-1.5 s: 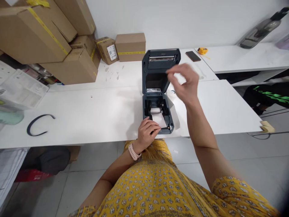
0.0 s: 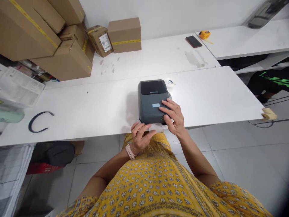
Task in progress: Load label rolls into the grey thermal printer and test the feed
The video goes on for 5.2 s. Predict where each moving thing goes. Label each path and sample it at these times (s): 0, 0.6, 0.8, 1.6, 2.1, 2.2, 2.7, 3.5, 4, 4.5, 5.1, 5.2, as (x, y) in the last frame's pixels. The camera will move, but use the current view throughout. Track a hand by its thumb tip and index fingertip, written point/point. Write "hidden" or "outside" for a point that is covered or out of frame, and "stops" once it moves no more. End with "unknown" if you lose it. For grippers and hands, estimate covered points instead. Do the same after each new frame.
grey thermal printer lid: (154, 101) (153, 102) (153, 102) (153, 101) (153, 101) (153, 101) (154, 102) (153, 61) (153, 58) stops
small white label roll with black core: hidden hidden hidden hidden hidden hidden hidden (152, 104) (152, 104) (153, 104) (200, 98) (194, 102)
left hand: (151, 132)/(156, 132) (154, 130)/(154, 120) (154, 128)/(154, 121) (160, 126)/(158, 133) (149, 126)/(148, 137) (139, 123)/(142, 133) (143, 122)/(138, 109) (146, 103)/(140, 94) (146, 104)/(140, 90) (142, 104)/(136, 90) (141, 104)/(138, 92) (141, 104)/(138, 92)
right hand: (165, 116)/(158, 109) (169, 121)/(160, 113) (169, 121)/(160, 113) (171, 119)/(160, 113) (162, 114)/(154, 110) (161, 113)/(154, 110) (162, 121)/(165, 106) (158, 57)/(177, 21) (154, 76)/(147, 72) (149, 102)/(152, 103) (199, 103)/(194, 94) (195, 105)/(193, 98)

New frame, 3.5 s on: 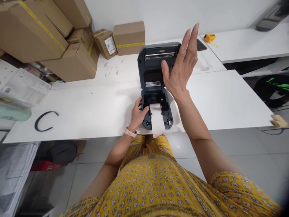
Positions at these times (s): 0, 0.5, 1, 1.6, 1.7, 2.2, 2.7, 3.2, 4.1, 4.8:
small white label roll with black core: (155, 107) (155, 107) (156, 107) (204, 104) (198, 107) (182, 105) stops
large white label roll: (173, 88) (173, 88) (173, 88) (173, 88) (173, 88) (173, 88) (173, 87) (171, 90) (153, 102) (155, 102)
left hand: (149, 106)/(143, 97) (148, 107)/(143, 93) (145, 107)/(139, 93) stops
right hand: (163, 62)/(183, 27) (157, 80)/(151, 76) (152, 105)/(154, 106) (204, 109)/(198, 99) (199, 110)/(197, 103) (185, 101)/(184, 93) (171, 95)/(169, 86) (173, 95)/(170, 92) (151, 109)/(150, 101) (172, 42)/(160, 45)

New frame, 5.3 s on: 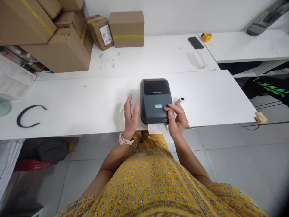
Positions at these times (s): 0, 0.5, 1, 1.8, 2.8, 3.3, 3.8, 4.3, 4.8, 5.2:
grey thermal printer lid: (156, 101) (156, 101) (156, 101) (157, 102) (156, 101) (160, 93) (157, 58) (159, 54) stops
large white label roll: (154, 97) (154, 97) (154, 97) (154, 97) (154, 97) (154, 97) (154, 97) (153, 97) (154, 98) (185, 80)
left hand: (136, 105)/(132, 94) (178, 107)/(177, 84) (171, 102)/(170, 88) (160, 128)/(156, 139) (140, 117)/(140, 106) (135, 109)/(140, 97) (142, 103)/(139, 98) (143, 101)/(141, 94) (142, 102)/(144, 95) (142, 102)/(144, 95)
right hand: (172, 112)/(170, 105) (167, 113)/(168, 102) (166, 114)/(170, 101) (168, 117)/(163, 109) (175, 118)/(173, 105) (176, 114)/(180, 92) (160, 46)/outside (150, 95)/(147, 88) (154, 106)/(145, 94) (187, 90)/(182, 71)

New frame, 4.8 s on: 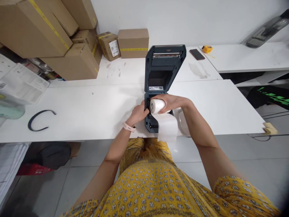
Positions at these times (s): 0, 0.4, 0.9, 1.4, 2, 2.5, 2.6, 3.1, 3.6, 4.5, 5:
grey thermal printer lid: (163, 67) (163, 67) (163, 67) (163, 67) (163, 67) (163, 67) (163, 67) (163, 67) (163, 67) (162, 102) (161, 108)
small white label roll with black core: (185, 109) (185, 109) (185, 109) (185, 109) (177, 102) (157, 108) (158, 107) (159, 111) (157, 110) hidden hidden
large white label roll: (158, 106) (189, 91) (181, 89) (180, 91) stops
left hand: (147, 109)/(148, 103) (146, 109)/(148, 102) (146, 109)/(147, 101) (147, 109)/(147, 101) (147, 109)/(147, 101) (147, 109)/(146, 100) (147, 109)/(146, 100) (152, 108)/(146, 101) (160, 123)/(160, 118) (158, 134)/(161, 135) (156, 137)/(159, 139)
right hand: (158, 114)/(149, 102) (191, 100)/(185, 82) (177, 92)/(181, 83) (187, 109)/(185, 103) (176, 108)/(172, 104) (154, 108)/(156, 108) (155, 108)/(157, 108) (155, 108)/(157, 111) (158, 96)/(156, 98) (179, 110)/(170, 107) (174, 123)/(169, 116)

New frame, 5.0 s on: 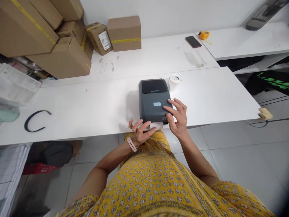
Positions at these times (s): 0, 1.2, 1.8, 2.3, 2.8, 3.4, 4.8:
grey thermal printer lid: (155, 100) (154, 101) (155, 101) (154, 102) (154, 101) (155, 101) (155, 56)
left hand: (152, 130)/(155, 131) (156, 128)/(152, 120) (144, 124)/(147, 133) (160, 127)/(157, 134) (151, 128)/(144, 137) (138, 118)/(139, 109) (146, 102)/(140, 90)
right hand: (168, 114)/(163, 107) (166, 116)/(162, 110) (178, 115)/(163, 112) (172, 114)/(162, 112) (162, 114)/(156, 110) (165, 117)/(162, 106) (152, 89)/(150, 91)

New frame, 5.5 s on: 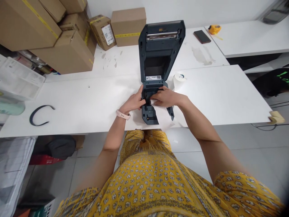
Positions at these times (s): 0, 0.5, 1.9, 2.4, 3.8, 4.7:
grey thermal printer lid: (160, 51) (160, 51) (160, 51) (160, 51) hidden (157, 100)
small white label roll with black core: (156, 102) (197, 92) (181, 98) stops
large white label roll: (179, 81) (179, 81) (181, 78) (155, 95) (155, 98) hidden
left hand: (145, 103)/(145, 86) (147, 101)/(142, 85) (147, 101)/(142, 86) (147, 102)/(142, 86) (147, 100)/(142, 87) (174, 101)/(170, 78)
right hand: (155, 103)/(150, 100) (197, 97)/(192, 83) (172, 83)/(170, 75) (156, 104)/(151, 96) unknown

